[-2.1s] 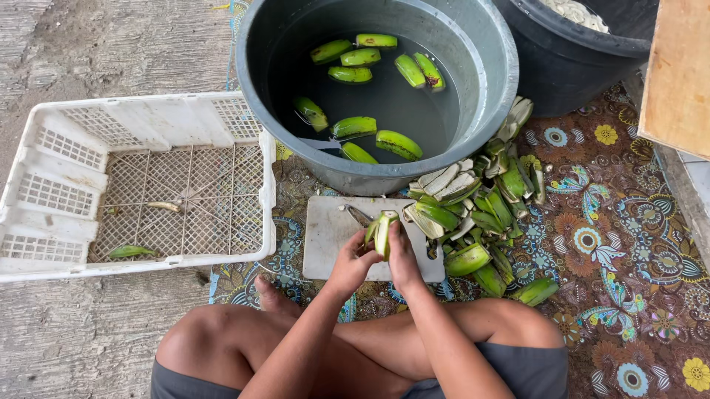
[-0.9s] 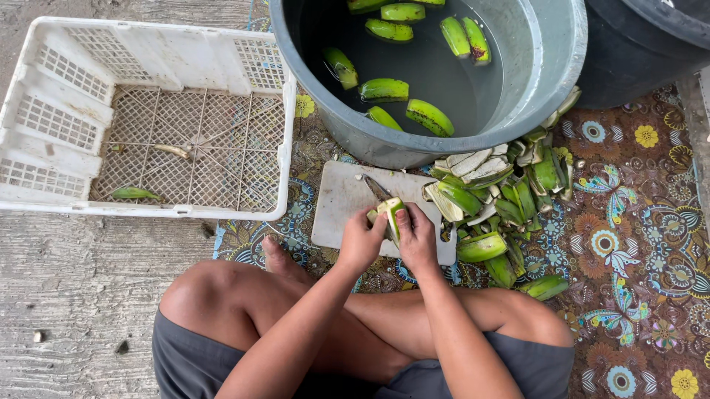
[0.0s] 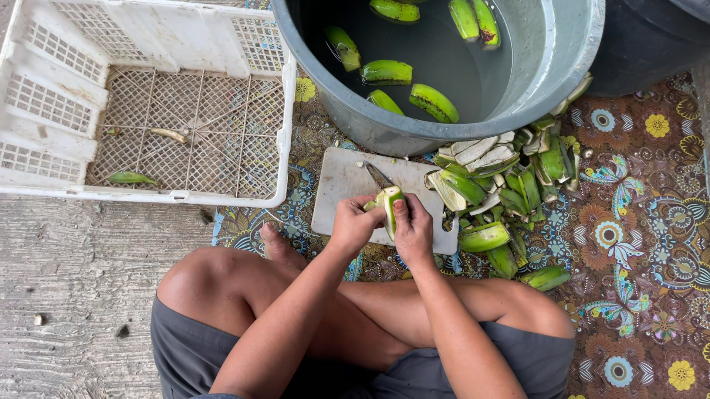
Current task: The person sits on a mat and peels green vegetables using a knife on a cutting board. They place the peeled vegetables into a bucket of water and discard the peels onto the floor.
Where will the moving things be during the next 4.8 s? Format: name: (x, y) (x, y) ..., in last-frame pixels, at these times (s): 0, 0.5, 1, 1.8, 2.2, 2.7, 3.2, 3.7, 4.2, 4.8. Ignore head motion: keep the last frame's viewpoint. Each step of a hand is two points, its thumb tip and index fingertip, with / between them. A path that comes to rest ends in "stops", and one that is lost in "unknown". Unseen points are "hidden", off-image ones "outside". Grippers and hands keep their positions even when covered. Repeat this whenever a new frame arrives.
green banana, peeled to white: (390, 209) (413, 202) (410, 205) (375, 211) (388, 223) (392, 230) (384, 221) (394, 230) (402, 222) (405, 218)
left hand: (385, 216)/(388, 205) (409, 214)/(401, 230) (411, 214)/(383, 190) (345, 176)/(367, 198) (365, 187)/(387, 215) (401, 204)/(380, 223) (406, 208)/(375, 218) (400, 201)/(380, 227) (401, 196)/(391, 195) (394, 207)/(398, 209)
right hand: (401, 198)/(391, 202) (437, 196)/(419, 192) (431, 184)/(415, 194) (391, 209)/(380, 213) (412, 204)/(389, 212) (400, 206)/(379, 218) (401, 206)/(379, 219) (400, 202)/(379, 218) (428, 194)/(409, 205) (425, 193)/(412, 191)

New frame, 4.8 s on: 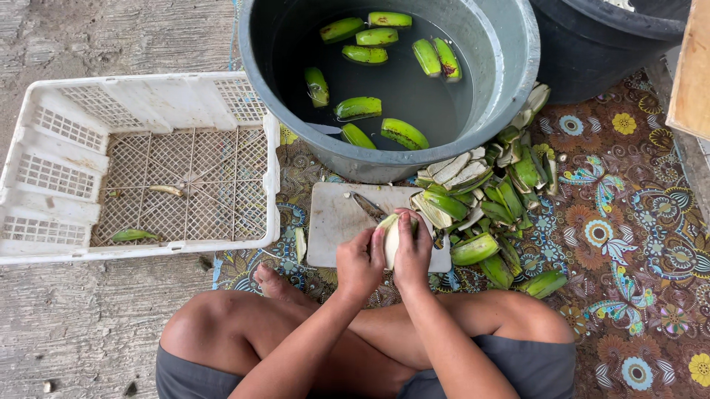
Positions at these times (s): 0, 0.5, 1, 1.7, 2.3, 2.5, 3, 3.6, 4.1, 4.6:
green banana, peeled to white: (393, 239) (403, 234) (401, 232) (378, 232) (377, 241) (375, 246) (379, 246) (378, 246) (399, 231) (392, 219)
left hand: (381, 230)/(385, 231) (389, 242)/(390, 236) (381, 237)/(388, 234) (385, 249)/(380, 257) (371, 249)/(375, 221) (368, 255)/(377, 235) (372, 252)/(373, 239) (370, 256)/(375, 243) (384, 224)/(363, 212) (392, 239)/(381, 221)
right hand: (407, 213)/(396, 213) (431, 211)/(416, 206) (426, 206)/(410, 201) (372, 225)/(371, 217) (376, 224)/(370, 209) (373, 229)/(370, 214) (379, 220)/(373, 218) (387, 217)/(374, 227) (420, 211)/(395, 224) (401, 203)/(400, 201)

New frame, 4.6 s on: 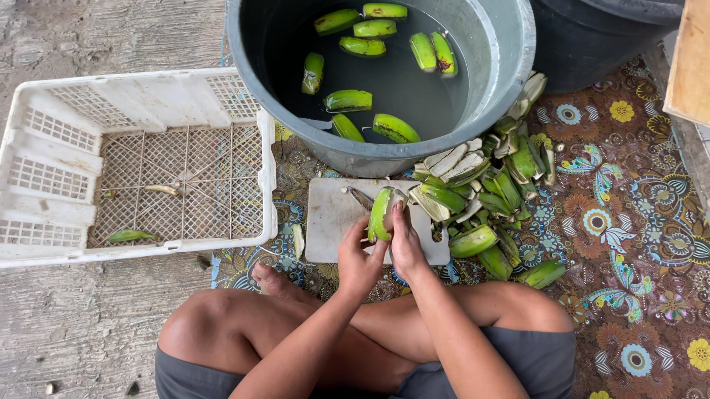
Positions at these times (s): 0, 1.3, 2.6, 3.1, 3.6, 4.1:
green banana, peeled to white: (387, 214) (401, 222) (394, 221) stops
large green banana peel: hidden (386, 220) (389, 221) (384, 225) (377, 224) (361, 214)
left hand: (388, 235)/(376, 217) (372, 244)/(385, 228) (383, 244)/(386, 230) (371, 248)/(369, 233) (374, 240)/(372, 224) (384, 221)/(383, 233)
right hand: (396, 198)/(395, 196) (433, 204)/(397, 211) (410, 206)/(396, 212) (405, 210)/(390, 209) (397, 208)/(388, 219) (391, 204)/(379, 214)

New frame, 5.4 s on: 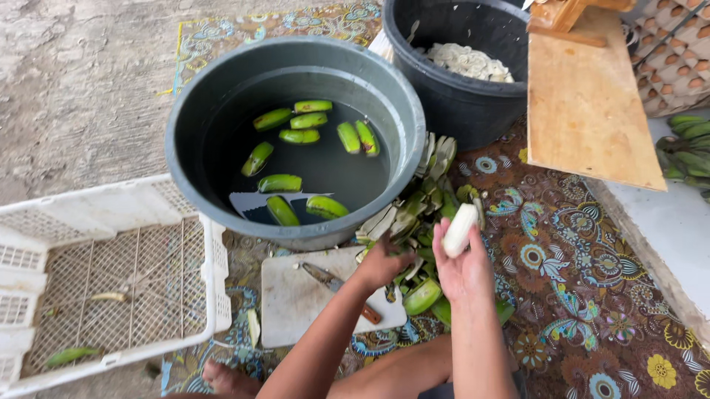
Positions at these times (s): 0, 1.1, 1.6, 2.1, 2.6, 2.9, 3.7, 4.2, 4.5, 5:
green banana, peeled to white: (459, 229) (500, 83) (500, 83) (500, 83) hidden hidden hidden hidden hidden hidden
green unpeeled banana: (280, 184) hidden (293, 159) (288, 126) (271, 241) (287, 294) (309, 271) (301, 277) (300, 280) (290, 293)
left hand: (417, 254)/(391, 234) (300, 226)/(295, 226) (308, 167)/(299, 156) (287, 119)/(287, 114) (278, 245)/(272, 229) (287, 303)/(270, 276) (298, 289)/(296, 265) (294, 285)/(285, 261) (297, 284)/(289, 264) (293, 294)/(286, 277)
right hand: (471, 226)/(460, 222) (333, 154)/(339, 168) (303, 122)/(303, 136) (298, 131)/(302, 109) (287, 273)/(277, 270) (326, 286)/(322, 260) (316, 277)/(317, 265) (314, 293)/(311, 278) (315, 291)/(311, 280) (351, 308)/(360, 298)

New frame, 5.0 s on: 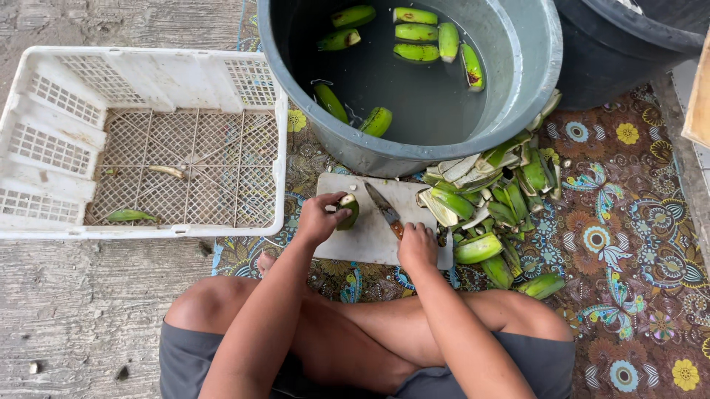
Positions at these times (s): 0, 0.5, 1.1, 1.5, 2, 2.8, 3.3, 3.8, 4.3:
wooden-handled knife: (389, 215) (384, 234) (379, 238) (381, 239) (381, 238) (382, 238) (383, 239) (383, 239) (383, 248)
right hand: (397, 241)/(407, 233) (394, 245)/(391, 245) (393, 248)/(390, 247) (394, 251)/(392, 249) (394, 250)/(392, 248) (395, 248)/(392, 246) (395, 249)/(391, 247) (394, 249)/(391, 248) (397, 258)/(393, 272)

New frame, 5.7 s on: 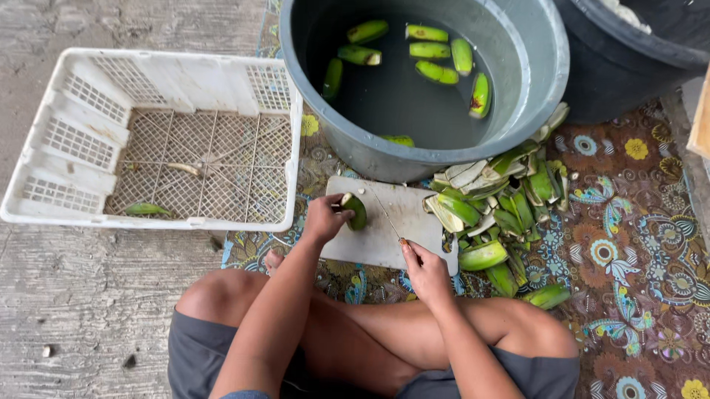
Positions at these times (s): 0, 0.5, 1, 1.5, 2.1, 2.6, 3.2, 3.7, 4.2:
green unpeeled banana: (354, 211) (354, 212) (352, 211) (353, 211) (353, 211) (354, 211) (351, 211) (395, 239) (399, 247)
wooden-handled knife: (396, 232) (386, 239) (389, 242) (389, 251) (391, 241) (387, 242) (393, 254) (397, 209) (397, 209)
left hand: (351, 214)/(346, 199) (350, 214)/(347, 197) (349, 213)/(345, 196) (348, 214)/(345, 198) (349, 215)/(344, 198) (349, 215)/(345, 198) (348, 211)/(340, 198) (394, 243)/(384, 233) (401, 229)/(388, 253)
right hand: (406, 245)/(403, 245) (397, 251)/(393, 248) (398, 253)/(398, 253) (403, 264)/(399, 274) (403, 255)/(398, 253) (397, 254)/(395, 254) (402, 264)/(400, 275) (424, 230)/(400, 231) (418, 220)/(407, 230)

